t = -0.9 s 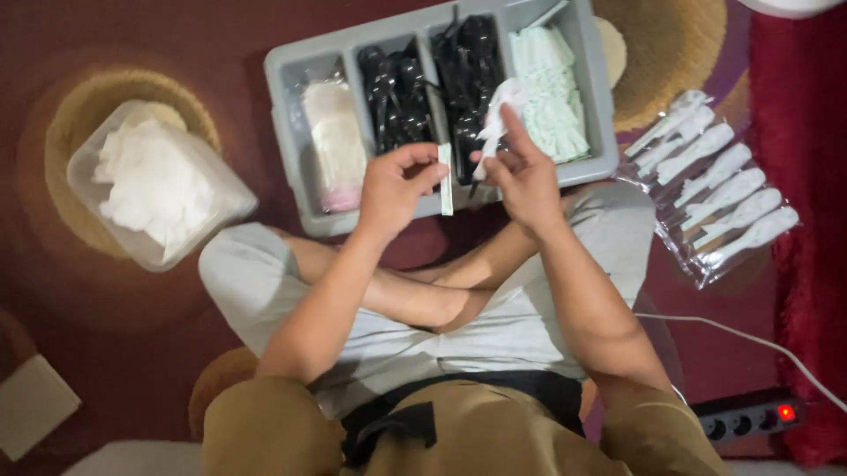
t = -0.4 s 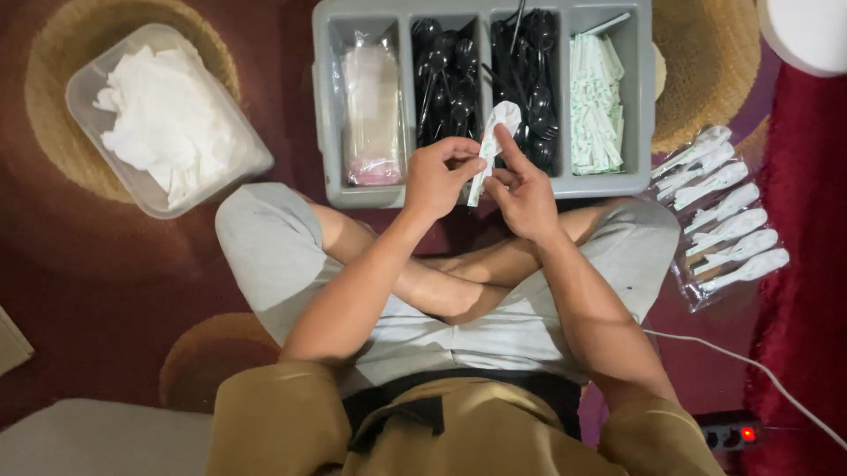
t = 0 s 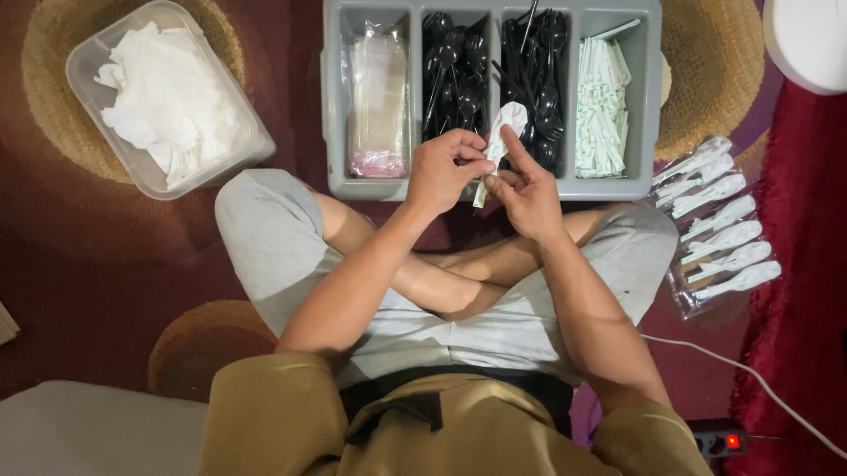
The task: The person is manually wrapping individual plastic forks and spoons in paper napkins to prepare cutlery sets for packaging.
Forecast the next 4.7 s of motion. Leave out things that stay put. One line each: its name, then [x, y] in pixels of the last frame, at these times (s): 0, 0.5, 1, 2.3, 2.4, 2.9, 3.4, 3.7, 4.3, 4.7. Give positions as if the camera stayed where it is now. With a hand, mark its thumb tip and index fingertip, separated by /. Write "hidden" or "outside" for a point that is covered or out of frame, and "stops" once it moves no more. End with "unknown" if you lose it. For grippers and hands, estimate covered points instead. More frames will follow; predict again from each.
napkin-wrapped cutlery: [503, 138] [515, 137] [532, 128] [515, 137] [518, 134] [523, 133] [527, 135] [480, 174] [462, 177] [456, 182]
paper-wrapped toothpick: [484, 180] [498, 177] [514, 168] [500, 178] [502, 177] [505, 172] [511, 172] [485, 210] [468, 211] [464, 216]
clear plastic sleeve: hidden hidden [379, 85] [485, 181] [483, 178] [482, 172] [486, 97] [446, 76] [456, 85] [444, 81]
left hand: [489, 167]/[485, 146] [460, 139]/[448, 125] [387, 135]/[386, 136] [496, 163]/[505, 154] [490, 166]/[501, 157] [489, 146]/[469, 140] [471, 151]/[464, 136] [453, 116]/[443, 111] [461, 117]/[447, 117] [458, 117]/[437, 118]
right hand: [490, 184]/[507, 137] [502, 175]/[522, 129] [518, 166]/[542, 119] [502, 180]/[525, 123] [504, 179]/[527, 126] [509, 172]/[532, 121] [525, 174]/[541, 130] [487, 208]/[476, 162] [473, 211]/[460, 164] [471, 216]/[457, 172]

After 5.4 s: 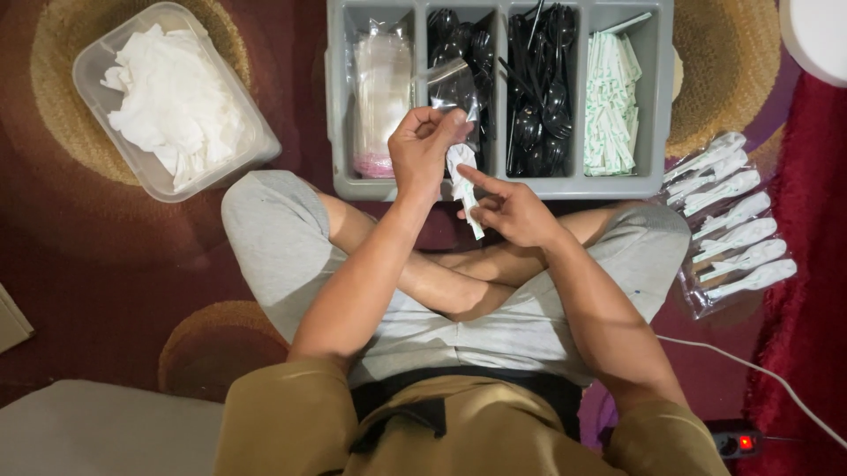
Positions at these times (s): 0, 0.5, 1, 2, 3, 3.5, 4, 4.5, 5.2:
napkin-wrapped cutlery: [463, 180] [467, 178] [465, 178] [476, 161] [495, 146] [472, 114] [469, 114] [464, 104] [469, 88]
clear plastic sleeve: [453, 95] [449, 110] [453, 103] [459, 107] [494, 103] [460, 85] [462, 103] [467, 113] [475, 120]
left hand: [464, 112]/[447, 119] [459, 112]/[439, 115] [466, 118]/[442, 117] [479, 123]/[453, 115] [500, 165]/[490, 132] [485, 133]/[462, 110] [489, 130]/[472, 127] [492, 132]/[479, 126] [491, 141]/[479, 145]
right hand: [476, 214]/[463, 169] [477, 211]/[463, 166] [477, 211]/[466, 166] [478, 201]/[473, 152] [503, 183]/[548, 116] [497, 169]/[491, 173] [497, 172]/[490, 171] [483, 191]/[501, 147] [495, 195]/[498, 141]

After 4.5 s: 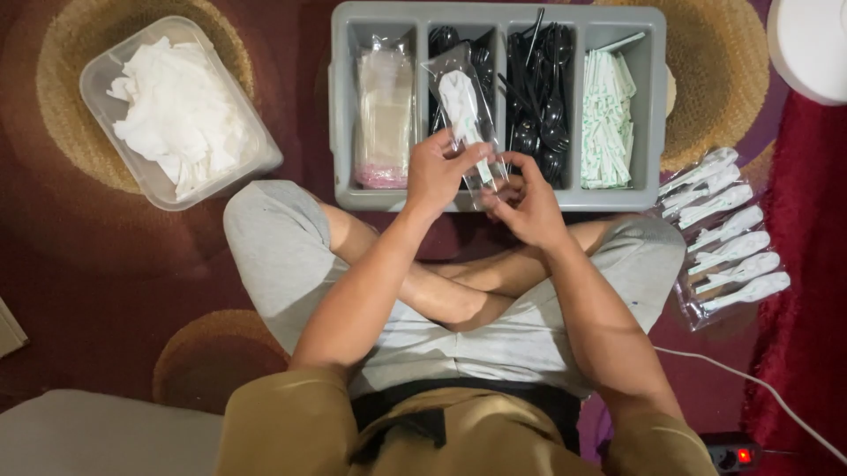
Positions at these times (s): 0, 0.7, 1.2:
napkin-wrapped cutlery: [464, 116] [470, 101] [524, 156]
clear plastic sleeve: [467, 126] [475, 132] [516, 181]
left hand: [492, 144]/[479, 138] [491, 153]/[479, 156] [519, 210]/[514, 198]
right hand: [483, 201]/[500, 159] [494, 205]/[498, 153] [532, 171]/[522, 148]

